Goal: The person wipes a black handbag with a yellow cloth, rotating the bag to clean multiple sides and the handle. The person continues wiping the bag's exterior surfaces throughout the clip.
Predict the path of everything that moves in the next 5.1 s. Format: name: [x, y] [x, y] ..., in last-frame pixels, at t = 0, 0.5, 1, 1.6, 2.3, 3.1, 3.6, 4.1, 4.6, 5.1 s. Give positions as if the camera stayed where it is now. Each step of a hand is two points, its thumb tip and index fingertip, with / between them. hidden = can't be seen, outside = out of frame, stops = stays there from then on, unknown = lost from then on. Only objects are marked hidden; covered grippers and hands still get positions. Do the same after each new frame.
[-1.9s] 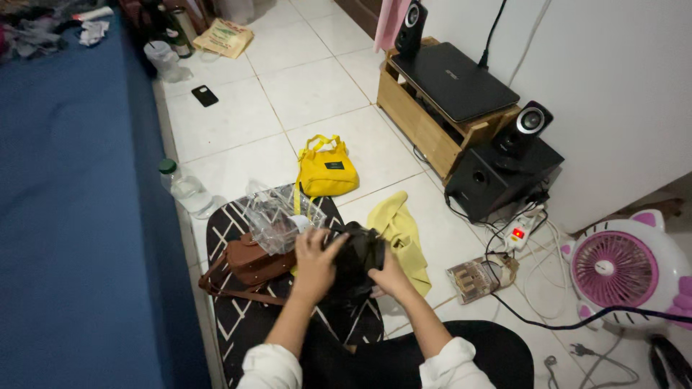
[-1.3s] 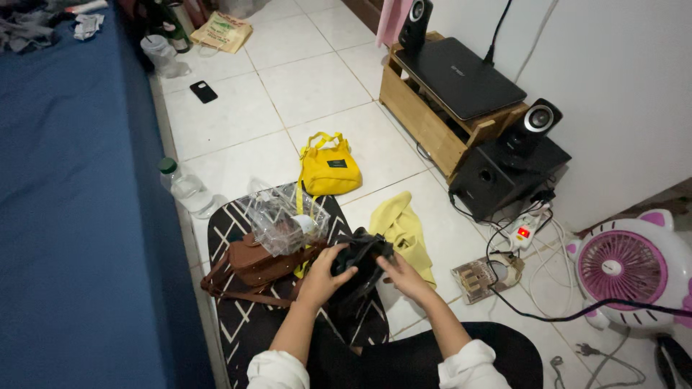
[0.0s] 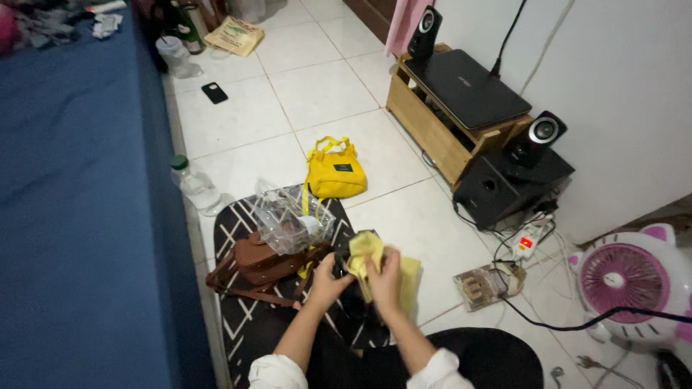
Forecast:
black handbag: [350, 268] [354, 247] [354, 241] [349, 237] [352, 250] [349, 245] [350, 244] [350, 241] [352, 248] [350, 240]
yellow cloth: [387, 268] [415, 252] [393, 274] [393, 263] [388, 272] [389, 264] [387, 262] [388, 264] [393, 266] [385, 263]
left hand: [352, 274]/[346, 260] [355, 269]/[346, 258] [350, 270]/[349, 252] [351, 268]/[349, 248] [353, 273]/[353, 257] [344, 269]/[346, 264] [342, 244]/[339, 234] [342, 247]/[340, 238] [342, 259]/[342, 241] [339, 255]/[337, 240]
right hand: [369, 252]/[384, 244] [443, 244]/[441, 238] [361, 267]/[363, 263] [353, 251]/[355, 251] [355, 236]/[356, 238] [355, 262]/[359, 262] [354, 272]/[358, 272] [352, 271]/[359, 272] [355, 247]/[362, 254] [352, 277]/[358, 279]

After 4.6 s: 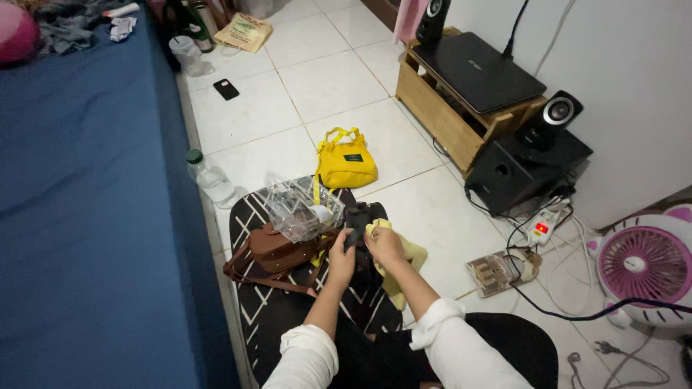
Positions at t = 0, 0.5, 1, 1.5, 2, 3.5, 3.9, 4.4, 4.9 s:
black handbag: [362, 236] [360, 228] [367, 236] [362, 231] [370, 233] [370, 246] [373, 246] [365, 247] [370, 238]
yellow cloth: [404, 253] [395, 250] [406, 257] [397, 251] [401, 258] [401, 277] [404, 274] [404, 267] [404, 255]
left hand: [353, 247]/[353, 229] [350, 243]/[348, 228] [359, 254]/[359, 235] [355, 240]/[353, 226] [361, 235]/[358, 223] [363, 267]/[364, 247] [360, 266]/[361, 248] [355, 263]/[355, 249] [357, 255]/[356, 244]
right hand: [366, 234]/[373, 242] [363, 264]/[369, 266] [368, 239]/[375, 250] [368, 268]/[369, 271] [374, 278]/[375, 277] [377, 224]/[380, 240] [375, 243]/[380, 255] [370, 234]/[373, 247] [374, 253]/[375, 261]

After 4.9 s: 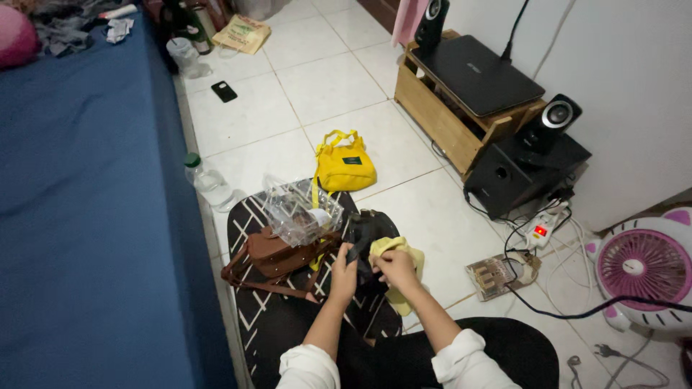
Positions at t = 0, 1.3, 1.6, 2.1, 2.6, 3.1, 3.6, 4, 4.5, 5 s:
black handbag: [369, 242] [363, 250] [364, 251] [367, 254] stops
yellow cloth: [402, 259] [393, 263] [397, 273] [396, 272] [401, 261] [394, 271] [396, 272] [394, 268] [403, 252] [398, 271]
right hand: [373, 257]/[374, 265] [382, 209]/[394, 200] [366, 223]/[367, 204] [382, 236]/[382, 220] [378, 218]/[376, 208] [377, 239]/[371, 238] [372, 223]/[366, 215] [376, 245]/[364, 238] [370, 252]/[358, 238] [374, 229]/[365, 220]

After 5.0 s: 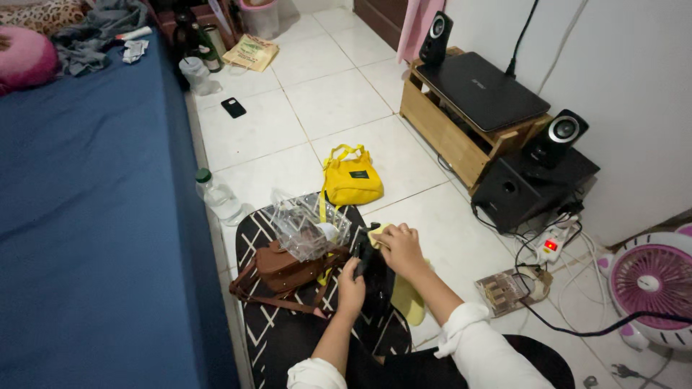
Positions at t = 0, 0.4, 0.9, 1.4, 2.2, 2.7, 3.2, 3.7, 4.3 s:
black handbag: [375, 272] [375, 267] [381, 273] [383, 270] [390, 271] [376, 268] [373, 258] [375, 257] [363, 252]
yellow cloth: [407, 287] [408, 282] [409, 285] [416, 285] [421, 281] [414, 275] [415, 285] [416, 295] [396, 273]
left hand: [358, 275]/[358, 258] [357, 275]/[357, 259] [360, 273]/[363, 258] [362, 277]/[365, 259] [367, 277]/[372, 261] [365, 269]/[363, 257] [357, 254]/[352, 247] [373, 262]/[351, 249] [369, 267]/[350, 252]
right hand: [382, 244]/[372, 236] [397, 222]/[394, 214] [401, 254]/[395, 252] [403, 241]/[398, 230] [436, 251]/[432, 248] [385, 278]/[384, 270] [394, 310]/[392, 300] [431, 298]/[425, 292] [385, 276]/[381, 262]

